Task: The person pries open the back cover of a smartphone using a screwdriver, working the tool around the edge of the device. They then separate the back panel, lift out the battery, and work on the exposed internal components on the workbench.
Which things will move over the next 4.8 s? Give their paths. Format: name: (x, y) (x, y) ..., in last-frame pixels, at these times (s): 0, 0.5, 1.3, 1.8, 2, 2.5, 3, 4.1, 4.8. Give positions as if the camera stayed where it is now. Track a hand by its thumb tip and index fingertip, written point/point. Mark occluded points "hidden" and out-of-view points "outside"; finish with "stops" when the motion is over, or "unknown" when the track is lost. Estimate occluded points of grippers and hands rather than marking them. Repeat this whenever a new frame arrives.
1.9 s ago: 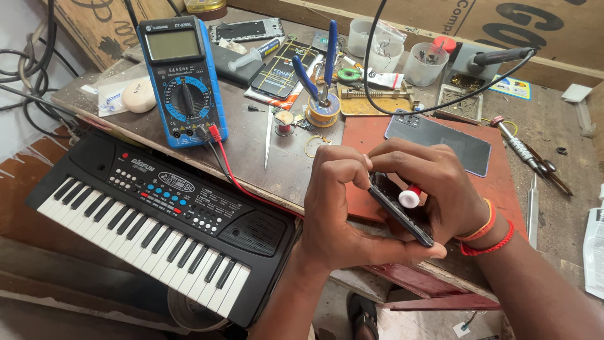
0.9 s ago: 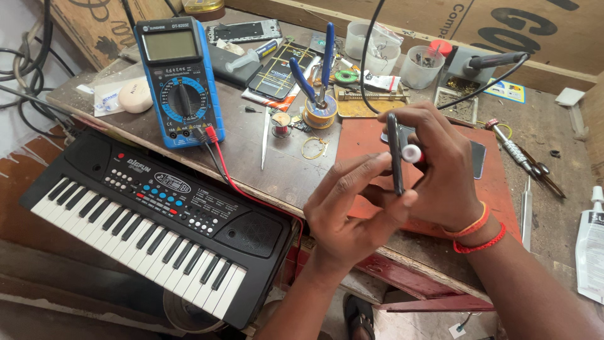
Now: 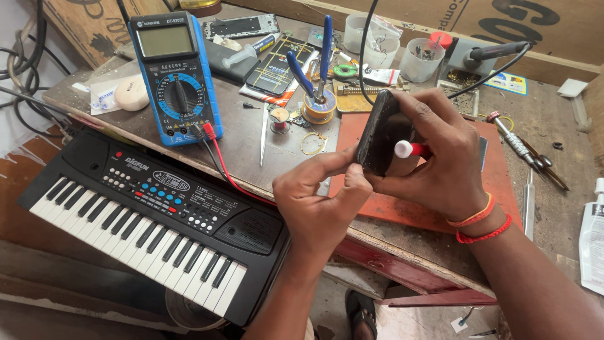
black smartphone: (381, 134) (382, 131) (403, 129) (449, 115) (439, 119) (401, 121) (392, 136) (418, 147) (340, 154)
red and white screwdriver: (415, 149) (416, 149) (433, 145) (440, 126) (443, 119) (449, 103) (437, 133) (452, 90) (407, 136)
left hand: (353, 169)/(353, 149) (352, 165)/(355, 145) (343, 164)/(337, 121) (408, 198)/(358, 127) (401, 194)/(354, 130) (358, 157)/(346, 146) (370, 174)/(361, 166) (428, 232)/(396, 163) (332, 136)/(285, 116)
right hand: (364, 167)/(389, 92) (365, 157)/(395, 85) (374, 169)/(399, 87) (492, 142)/(438, 59) (480, 110)/(440, 63) (443, 103)/(430, 92) (442, 98)/(399, 83) (454, 117)/(406, 71) (398, 145)/(396, 134)

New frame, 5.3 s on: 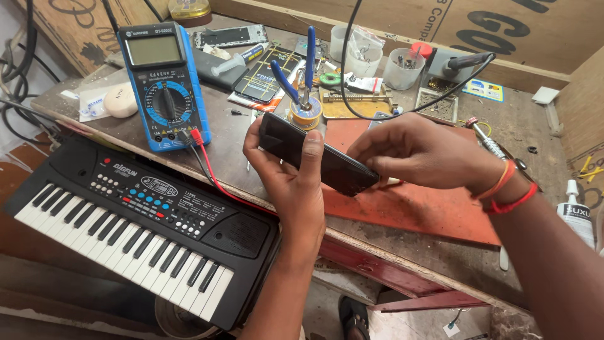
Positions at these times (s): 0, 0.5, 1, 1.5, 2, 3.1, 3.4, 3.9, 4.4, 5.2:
left hand: (312, 139)/(267, 120) (312, 138)/(266, 122) (319, 145)/(254, 124) (326, 151)/(252, 129) (326, 154)/(252, 134) (339, 155)/(261, 129) (335, 153)/(259, 128) (333, 155)/(258, 130) (321, 146)/(252, 125) (296, 139)/(251, 122)
right hand: (375, 169)/(350, 166) (394, 179)/(358, 179) (382, 189)/(354, 175) (384, 186)/(376, 179) (377, 190)/(371, 178) (384, 192)/(362, 173) (385, 189)/(373, 179) (381, 186)/(378, 177) (381, 181)/(358, 175) (382, 172)/(362, 164)

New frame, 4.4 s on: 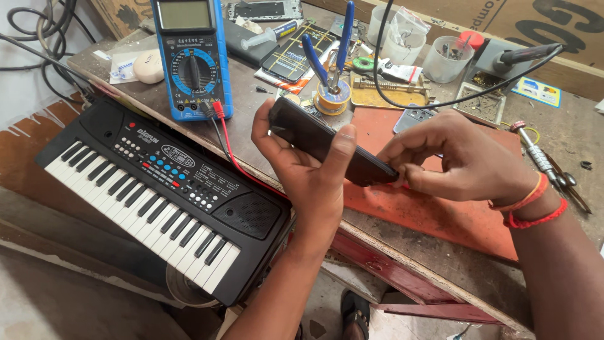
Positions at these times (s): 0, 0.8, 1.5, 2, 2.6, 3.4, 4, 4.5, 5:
black smartphone: (332, 143) (332, 139) (333, 138) (333, 143) (333, 147) (336, 141) (335, 140) (335, 140) (320, 130)
red and white screwdriver: (402, 185) (402, 185) (402, 185) (402, 185) (402, 185) (402, 185) (402, 185) (408, 182) (451, 147)
left hand: (345, 131)/(274, 101) (319, 120)/(273, 97) (317, 123)/(272, 96) (317, 133)/(270, 99) (329, 148)/(272, 103) (334, 142)/(273, 103) (333, 141)/(273, 100) (333, 138)/(272, 101) (319, 122)/(255, 105)
right hand: (406, 177)/(382, 167) (408, 168)/(388, 157) (407, 165)/(388, 154) (411, 177)/(386, 169) (410, 186)/(388, 174) (509, 140)/(509, 136) (529, 143)/(541, 139) (411, 200)/(410, 187) (417, 170)/(424, 161)

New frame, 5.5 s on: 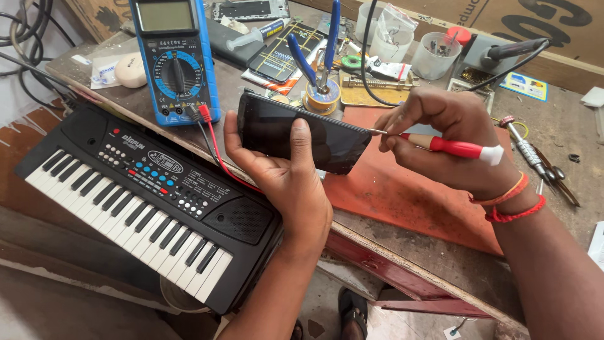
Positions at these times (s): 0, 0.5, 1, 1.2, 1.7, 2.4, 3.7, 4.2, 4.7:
black smartphone: (304, 132) (304, 132) (300, 135) (301, 134) (298, 135) (290, 150) (305, 161) (320, 142) (318, 133)
red and white screwdriver: (440, 144) (444, 143) (434, 155) (428, 166) (422, 173) (458, 157) (366, 179) (374, 154) (382, 144)
left hand: (301, 128)/(236, 114) (301, 127)/(234, 112) (298, 126)/(231, 114) (300, 125)/(233, 112) (297, 123)/(228, 116) (270, 143)/(231, 122) (278, 179)/(262, 70) (237, 138)/(304, 79) (267, 121)/(276, 87)
right hand: (394, 145)/(397, 140) (399, 146)/(408, 142) (388, 149)/(407, 146) (379, 153)/(401, 148) (375, 150)/(394, 146) (402, 141)/(403, 141) (323, 224)/(332, 145) (337, 190)/(349, 118) (355, 164)/(345, 124)

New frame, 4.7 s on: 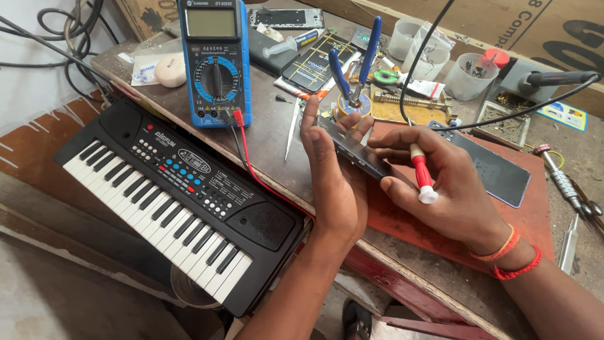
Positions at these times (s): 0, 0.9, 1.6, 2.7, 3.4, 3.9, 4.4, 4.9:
black smartphone: (354, 149) (378, 152) (374, 158) stops
red and white screwdriver: (421, 168) (451, 194) (450, 199) (438, 208) (453, 194) (445, 206) (445, 205) (429, 213)
left hand: (308, 135)/(314, 101) (385, 158)/(350, 125) (360, 142)/(327, 131) (361, 141)/(325, 134) stops
right hand: (388, 184)/(381, 143) (416, 163)/(420, 149) (408, 171)/(423, 167) (397, 182)/(413, 181) (403, 177)/(422, 173) (398, 178)/(419, 179) (399, 184)/(416, 181) (389, 181)/(406, 185)

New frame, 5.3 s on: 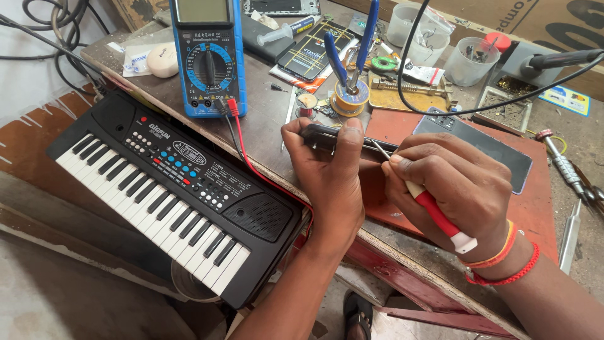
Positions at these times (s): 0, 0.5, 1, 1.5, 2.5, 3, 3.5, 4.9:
black smartphone: (365, 145) (364, 145) (366, 143) (365, 147) (370, 144) (370, 144) (372, 144) (369, 125)
red and white screwdriver: (425, 198) (429, 197) (434, 192) (429, 197) (432, 196) (429, 194) (513, 182) (468, 147)
left hand: (351, 127)/(317, 125) (351, 127)/(318, 124) (361, 143)/(321, 119) (357, 148)/(318, 124) (357, 143)/(319, 123) (356, 142)/(319, 121) (357, 140)/(318, 119) (341, 126)/(314, 98)
right hand: (384, 164)/(403, 168) (386, 164)/(405, 168) (390, 162)/(409, 164) (386, 166)/(405, 169) (389, 163)/(411, 167) (388, 165)/(406, 164) (474, 143)/(459, 121) (429, 116)/(431, 102)

